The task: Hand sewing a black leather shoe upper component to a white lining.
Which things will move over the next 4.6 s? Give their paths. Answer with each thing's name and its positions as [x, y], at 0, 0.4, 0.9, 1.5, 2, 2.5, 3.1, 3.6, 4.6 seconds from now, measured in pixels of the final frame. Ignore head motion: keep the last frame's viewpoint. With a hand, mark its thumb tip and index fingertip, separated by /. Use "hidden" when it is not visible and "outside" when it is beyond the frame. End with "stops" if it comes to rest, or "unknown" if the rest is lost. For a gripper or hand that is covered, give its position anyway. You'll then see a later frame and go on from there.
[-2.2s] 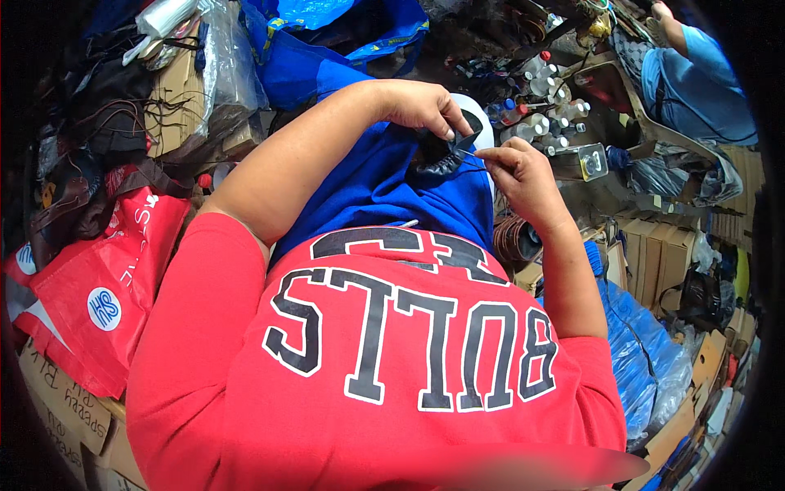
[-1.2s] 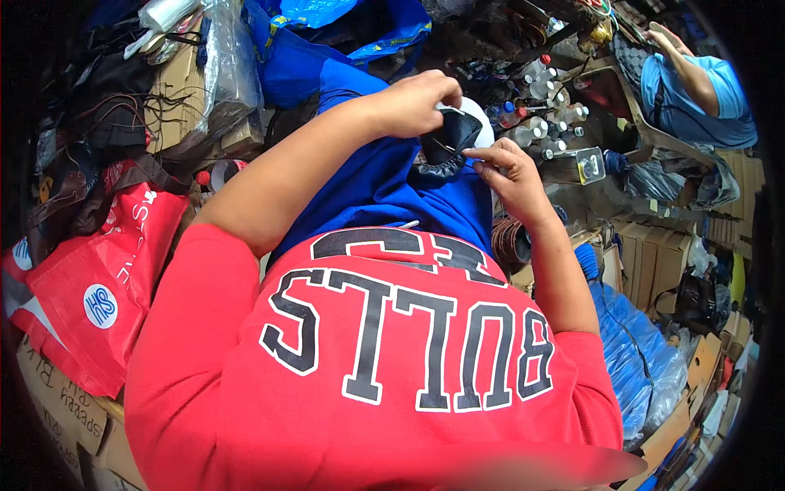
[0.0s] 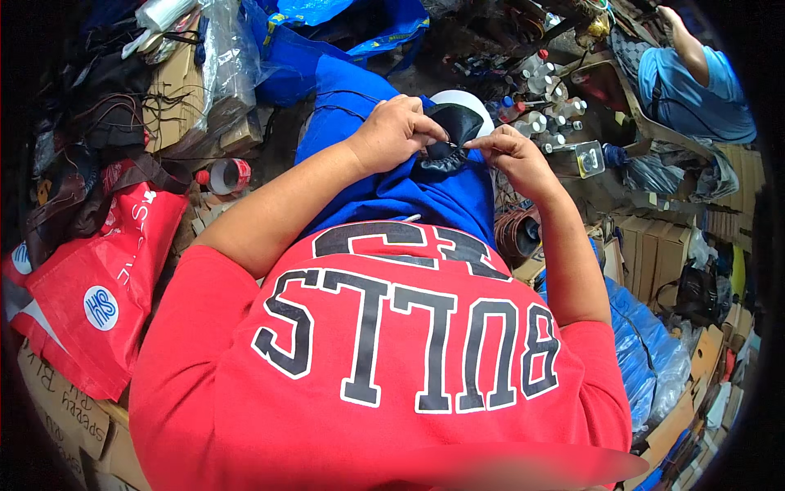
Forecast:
black leather shoe upper: [449, 137] [449, 138] [447, 137] [446, 134] [448, 138] [449, 136] [446, 136] [416, 126] [451, 139]
sewing needle with dark thread: [449, 144] [450, 144] [444, 139] [438, 142] [460, 145] [464, 146] [460, 143] [384, 136] [395, 104]
left hand: [428, 140]/[442, 137] [434, 143]/[446, 140] [436, 145]/[442, 135] [422, 143]/[418, 139] [436, 142]/[439, 141] [439, 143]/[441, 143] [434, 141]/[436, 137] [367, 137]/[369, 134] [373, 103]/[372, 104]
right hand: [492, 162]/[469, 147] [488, 164]/[467, 147] [472, 157]/[464, 141] [482, 151]/[486, 149] [518, 161]/[512, 170] [481, 179]/[485, 177] [491, 147]/[490, 144] [543, 155]/[544, 156] [485, 106]/[478, 107]

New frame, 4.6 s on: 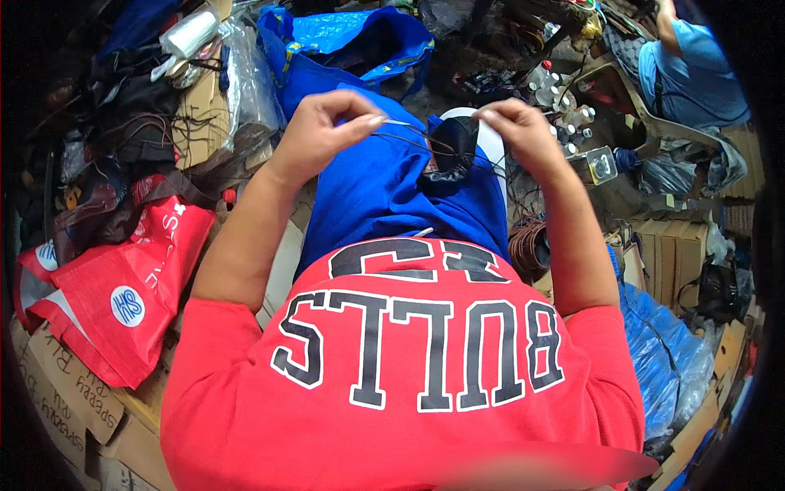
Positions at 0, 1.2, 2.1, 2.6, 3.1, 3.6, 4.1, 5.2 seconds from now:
sewing needle with dark thread: hidden hidden [492, 147] [470, 155] [467, 159] [482, 152] [496, 146] hidden
sewing needle with dark thread: [396, 122] [419, 152] hidden hidden hidden hidden hidden hidden
left hand: [376, 122]/[376, 123] [410, 160]/[417, 143] [423, 138]/[434, 113] [460, 155]/[458, 146] [455, 159]/[467, 154] [452, 157]/[472, 141] [419, 137]/[423, 126] [417, 186]/[436, 162]
right hand: [482, 115]/[476, 118] [479, 177]/[479, 176] [503, 151]/[499, 141] [479, 162]/[473, 153] [484, 171]/[475, 162] [477, 160]/[474, 160] [498, 142]/[501, 145] [462, 142]/[469, 129]

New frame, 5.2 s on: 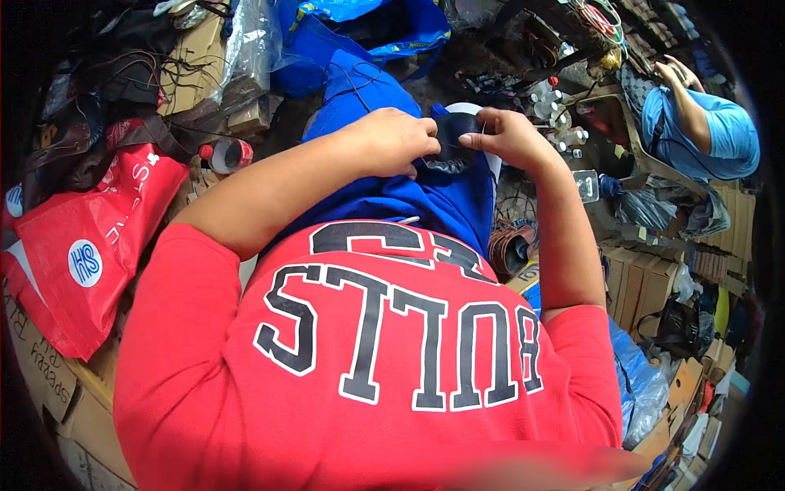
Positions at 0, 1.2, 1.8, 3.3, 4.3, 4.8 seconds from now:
sewing needle with dark thread: hidden [507, 163] [471, 157] [460, 154] stops
left hand: [409, 173]/[434, 153] [469, 142]/[470, 131] [454, 141]/[472, 140] [421, 134]/[440, 128] [429, 144]/[444, 145] [442, 143]/[455, 144]
right hand: [465, 139]/[473, 127] [502, 180]/[508, 194] [486, 171]/[482, 162] [475, 183]/[469, 161] [490, 174]/[471, 157] [478, 171]/[467, 156]

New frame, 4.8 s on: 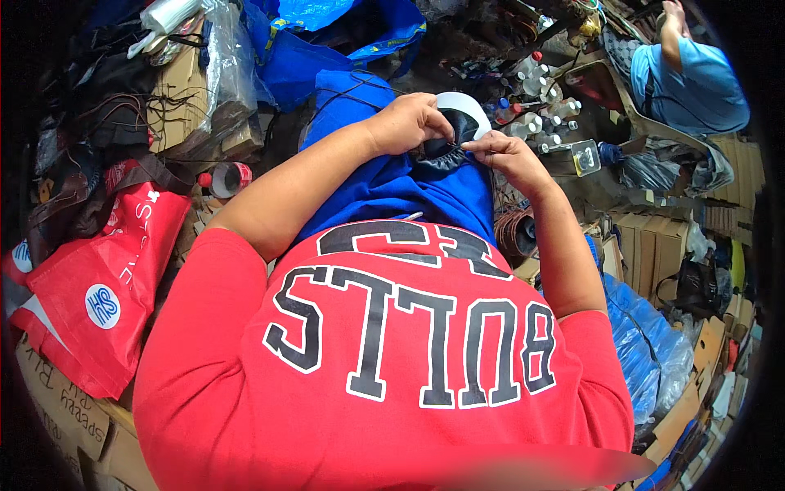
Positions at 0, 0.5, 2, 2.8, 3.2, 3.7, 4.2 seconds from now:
left hand: [438, 138]/[451, 137] [436, 145]/[448, 133] [439, 151]/[442, 133] [439, 145]/[443, 137] [424, 138]/[426, 135] [438, 142]/[441, 140] [436, 141]/[435, 135]
right hand: [477, 160]/[464, 147] [469, 159]/[463, 143] [465, 155]/[467, 153] [463, 153]/[469, 151] [472, 148]/[477, 152] [511, 155]/[511, 158] [507, 118]/[509, 118]

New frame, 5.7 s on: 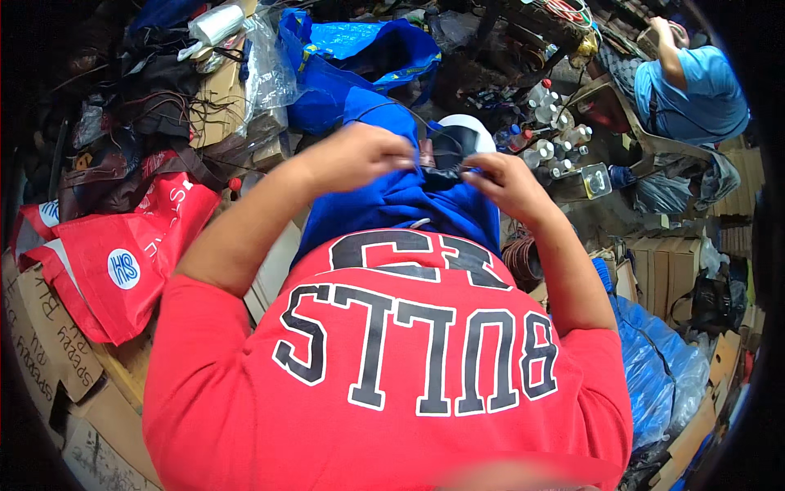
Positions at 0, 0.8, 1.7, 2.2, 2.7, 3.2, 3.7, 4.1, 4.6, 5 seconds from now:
sewing needle with dark thread: hidden hidden hidden [482, 163] [478, 169] [498, 161] [516, 155] [491, 174] hidden hidden
left hand: [398, 158]/[402, 157] [427, 153]/[431, 142] [460, 154]/[470, 127] [470, 163]/[471, 154] [463, 166]/[477, 164] [463, 153]/[479, 133] [410, 91]/[418, 99] [418, 81]/[419, 106] [449, 188]/[451, 171] [454, 153]/[461, 141]
right hand: [477, 171]/[474, 164] [489, 174]/[486, 164] [505, 162]/[502, 153] [490, 172]/[485, 163] [490, 182]/[483, 172] [484, 174]/[481, 171] [541, 139]/[518, 142] [540, 157]/[527, 176] [473, 153]/[480, 146] [478, 143]/[491, 145]

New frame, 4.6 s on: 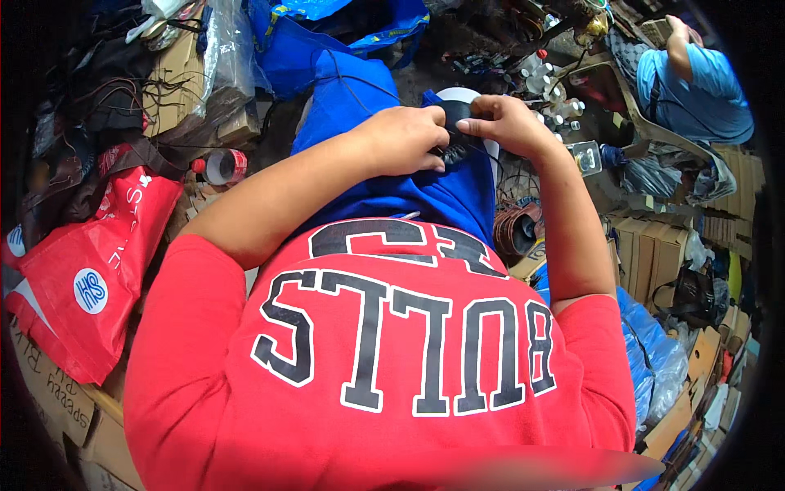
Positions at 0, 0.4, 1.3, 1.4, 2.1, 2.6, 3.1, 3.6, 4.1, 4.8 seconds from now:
sewing needle with dark thread: hidden hidden [469, 139] [471, 139] [473, 138] [470, 137] [454, 131] [456, 136] stops
sewing needle with dark thread: hidden hidden hidden hidden hidden hidden hidden [435, 129] [445, 131] [449, 136]
left hand: [434, 167]/[437, 147] [441, 128]/[449, 114] [453, 128]/[467, 123] [451, 129]/[467, 124] [457, 129]/[469, 124] [452, 130]/[471, 127] [427, 102]/[450, 97] [414, 125]/[421, 123] [422, 127]/[438, 125] [427, 141]/[440, 135]
right hand: [462, 127]/[469, 119] [468, 117]/[482, 119] [491, 158]/[483, 145] [492, 156]/[482, 143] [493, 152]/[479, 138] [485, 149]/[474, 139] [475, 154]/[469, 137] [472, 164]/[464, 144] [486, 150]/[468, 138] [477, 156]/[465, 140]

